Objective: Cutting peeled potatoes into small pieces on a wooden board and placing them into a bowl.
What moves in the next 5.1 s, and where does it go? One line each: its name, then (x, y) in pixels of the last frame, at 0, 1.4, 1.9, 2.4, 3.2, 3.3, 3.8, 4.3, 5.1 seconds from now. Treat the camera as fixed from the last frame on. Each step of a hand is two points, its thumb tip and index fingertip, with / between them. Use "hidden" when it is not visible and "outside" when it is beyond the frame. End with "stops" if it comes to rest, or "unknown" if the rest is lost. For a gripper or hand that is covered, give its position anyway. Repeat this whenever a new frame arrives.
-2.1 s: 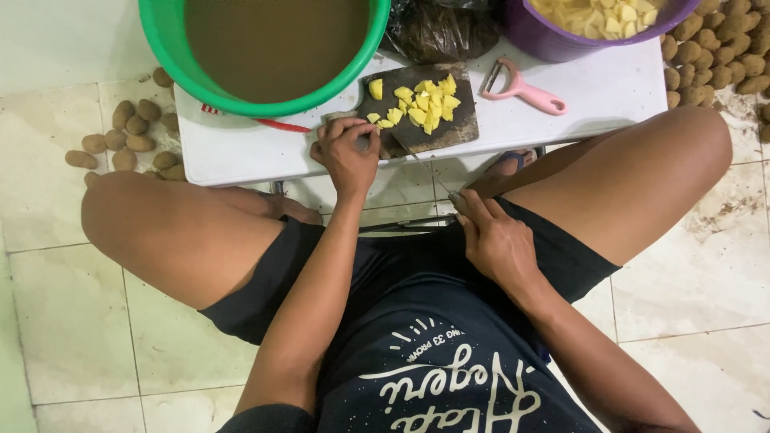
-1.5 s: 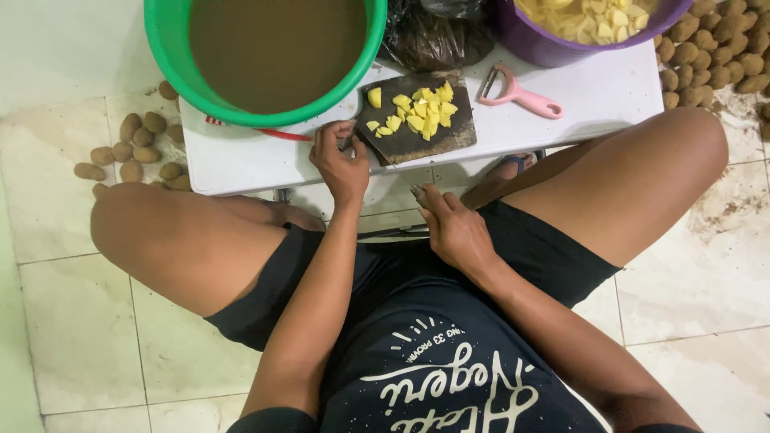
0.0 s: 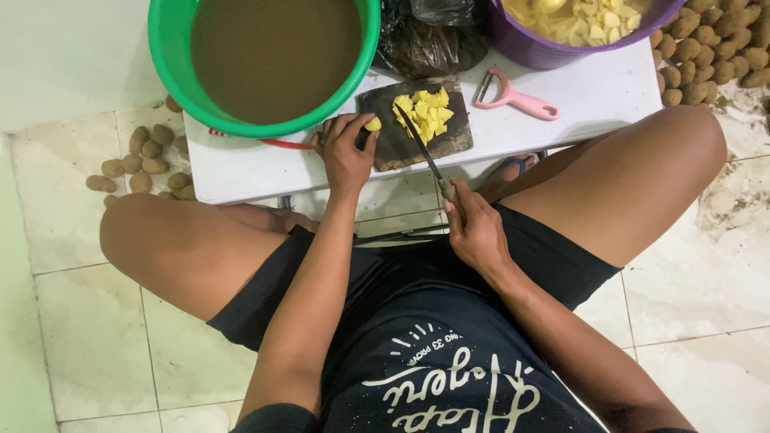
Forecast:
kitchen knife: (432, 165) (423, 174) (420, 171) (419, 171) (408, 152) (410, 154) (431, 176) (422, 172) (406, 154)
peeled potato chunk: (373, 124) (391, 131) stops
left hand: (376, 133)/(373, 117) (383, 142)/(378, 133) (380, 137)/(376, 131) (379, 136)/(377, 131) (381, 134)/(381, 133) (380, 133)/(381, 132) (382, 134)/(381, 132) (379, 140)/(377, 139) (379, 139)/(378, 139)
right hand: (448, 203)/(454, 175) (438, 209)/(437, 182) (438, 209)/(438, 180) (437, 208)/(437, 179) (424, 183)/(422, 157) (425, 188)/(425, 161) (449, 213)/(451, 185) (441, 209)/(439, 182) (426, 185)/(424, 157)

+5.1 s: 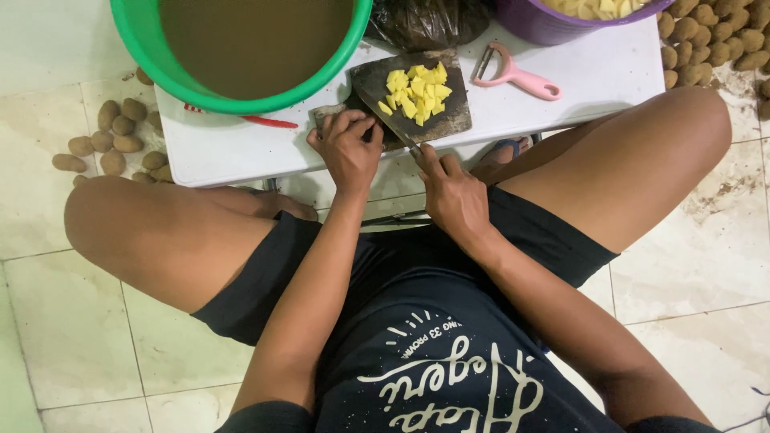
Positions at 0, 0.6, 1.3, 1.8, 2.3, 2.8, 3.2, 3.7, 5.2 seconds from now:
kitchen knife: (404, 137) (433, 161) (422, 161) (417, 152) (415, 147) (439, 161) (423, 160) stops
right hand: (425, 171)/(423, 142) (453, 203)/(454, 177) (443, 197)/(443, 168) (443, 187)/(439, 159) (438, 183)/(436, 154) (463, 200)/(465, 172) (447, 195)/(445, 169) stops

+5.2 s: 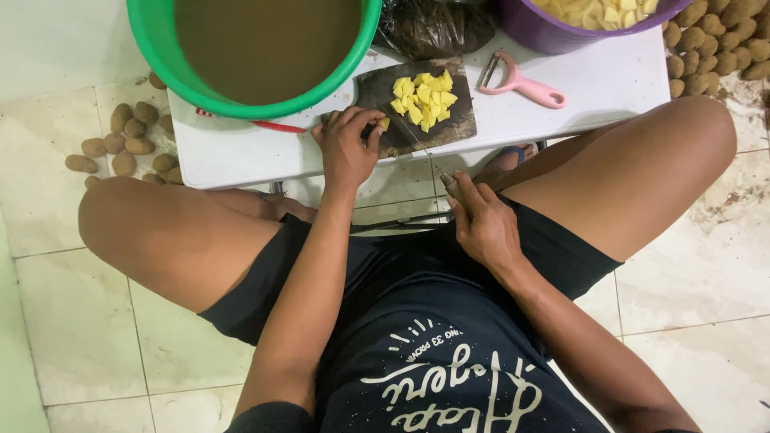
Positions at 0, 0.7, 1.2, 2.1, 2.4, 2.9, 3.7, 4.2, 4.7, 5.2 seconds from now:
kitchen knife: (433, 164) (429, 174) (417, 161) (429, 174) (425, 163) (443, 171) (429, 173) (425, 172) (428, 174) (436, 173)
right hand: (452, 201)/(455, 173) (447, 205)/(448, 177) (436, 194)/(432, 174) (445, 211)/(444, 187) (443, 194)/(439, 173) (460, 202)/(463, 178) (449, 205)/(446, 184) (447, 204)/(442, 181) (449, 210)/(446, 187) (458, 205)/(462, 179)

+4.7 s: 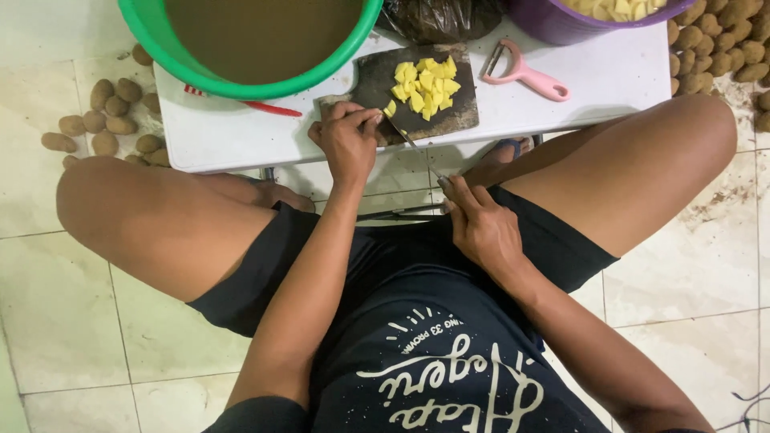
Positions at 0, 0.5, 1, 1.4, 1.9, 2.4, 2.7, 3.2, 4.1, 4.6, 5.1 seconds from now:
kitchen knife: (430, 164) (438, 163) (431, 161) (427, 158) (441, 165) (453, 150) (461, 150) (421, 172) (461, 137) (498, 122) (621, 27)
dark wooden cutting board: (416, 95) (416, 95) (416, 95) (416, 95) (416, 95) (416, 95) (416, 95) (420, 96) (404, 123) (412, 124) outside
pile of diced potato: (426, 87) (426, 87) (426, 87) (426, 87) (426, 87) (426, 87) (426, 87) (430, 90) (415, 108) (427, 105) outside
left hand: (377, 114)/(376, 113) (382, 114)/(377, 115) (375, 118)/(375, 116) (376, 120)/(374, 115) (382, 114)/(378, 113) (422, 131)/(420, 128) (424, 126)/(418, 108) (362, 136)/(358, 86) (370, 175)/(347, 141) (384, 187)/(361, 172) (446, 67)/(405, 47)
right hand: (449, 202)/(448, 178) (460, 197)/(464, 170) (453, 193)/(453, 170) (448, 191)/(446, 163) (467, 204)/(467, 178) (471, 190)/(470, 160) (485, 188)/(479, 164) (433, 198)/(433, 171) (477, 180)/(482, 148) (510, 169)/(516, 138) (625, 95)/(653, 51)

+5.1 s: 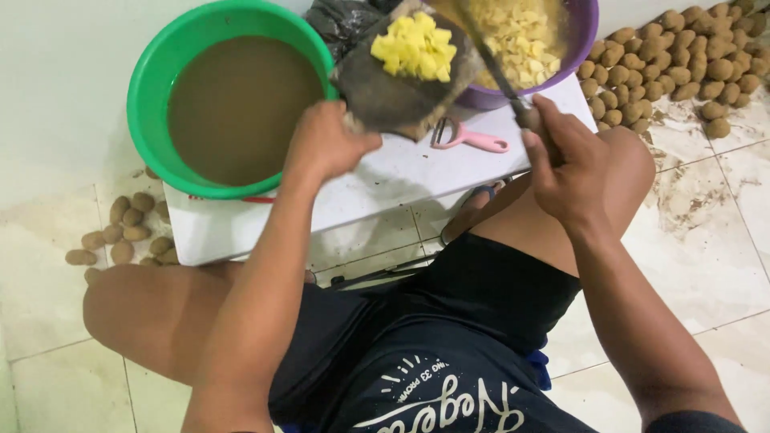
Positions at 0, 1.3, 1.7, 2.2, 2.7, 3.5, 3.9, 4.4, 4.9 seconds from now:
kitchen knife: (503, 84) (522, 40) (488, 75) (515, 69) (532, 70) (555, 56) (550, 55) (585, 46) (627, 86)
dark wooden cutting board: (403, 72) (445, 30) (439, 29) (441, 27) (429, 29) (433, 29) (424, 105) (372, 174) (352, 172)
pile of diced potato: (414, 48) (549, 18) stops
left hand: (383, 141)/(349, 131) (391, 83)/(375, 86) (386, 82)/(376, 79) (385, 86)/(366, 83) (374, 92)/(355, 87) (373, 96)/(357, 85) (354, 184)/(342, 166) (318, 232)/(308, 219) (309, 224)/(297, 193)
right hand: (527, 132)/(534, 95) (542, 68)/(541, 51) (515, 112)/(517, 82) (539, 105)/(542, 81) (548, 100)/(560, 74) (570, 93)/(583, 64) (569, 100)/(574, 70) (625, 61)/(603, 74) (685, 97)/(666, 111)

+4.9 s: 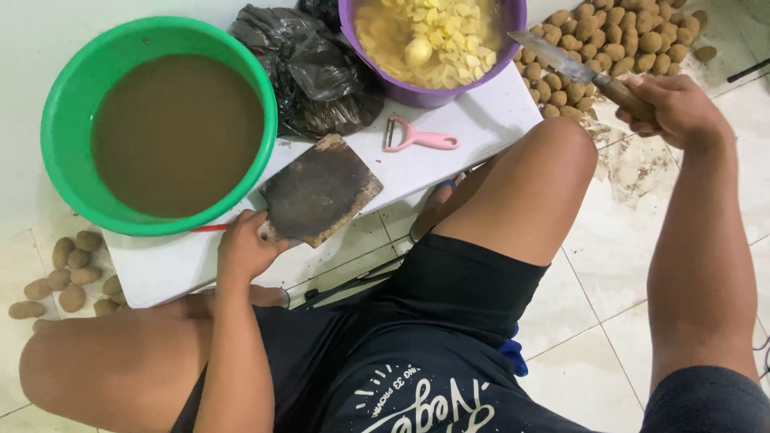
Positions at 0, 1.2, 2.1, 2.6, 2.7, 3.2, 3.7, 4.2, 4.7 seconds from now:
kitchen knife: (580, 72) (512, 26) (516, 65) (474, 94) (481, 90) (508, 56) (466, 61) (512, 35) (514, 42)
whole peeled potato: (417, 52) (417, 52) (407, 45) (402, 43) (396, 42) (393, 54) (394, 57) (399, 50) (398, 46)
left hand: (286, 245)/(271, 215) (386, 135)/(386, 114) (418, 88)/(411, 79) (398, 56)/(398, 29) (395, 43)/(390, 28) (397, 65)/(390, 41) (401, 71)/(394, 40) (402, 74)/(402, 32) (406, 60)/(410, 35)
right hand: (635, 77)/(619, 93) (542, 48)/(555, 23) (537, 94)/(548, 79) (500, 118)/(510, 96) (504, 110)/(513, 92) (523, 82)/(529, 65) (495, 81)/(502, 64) (534, 62)/(542, 48) (534, 72)/(538, 60)

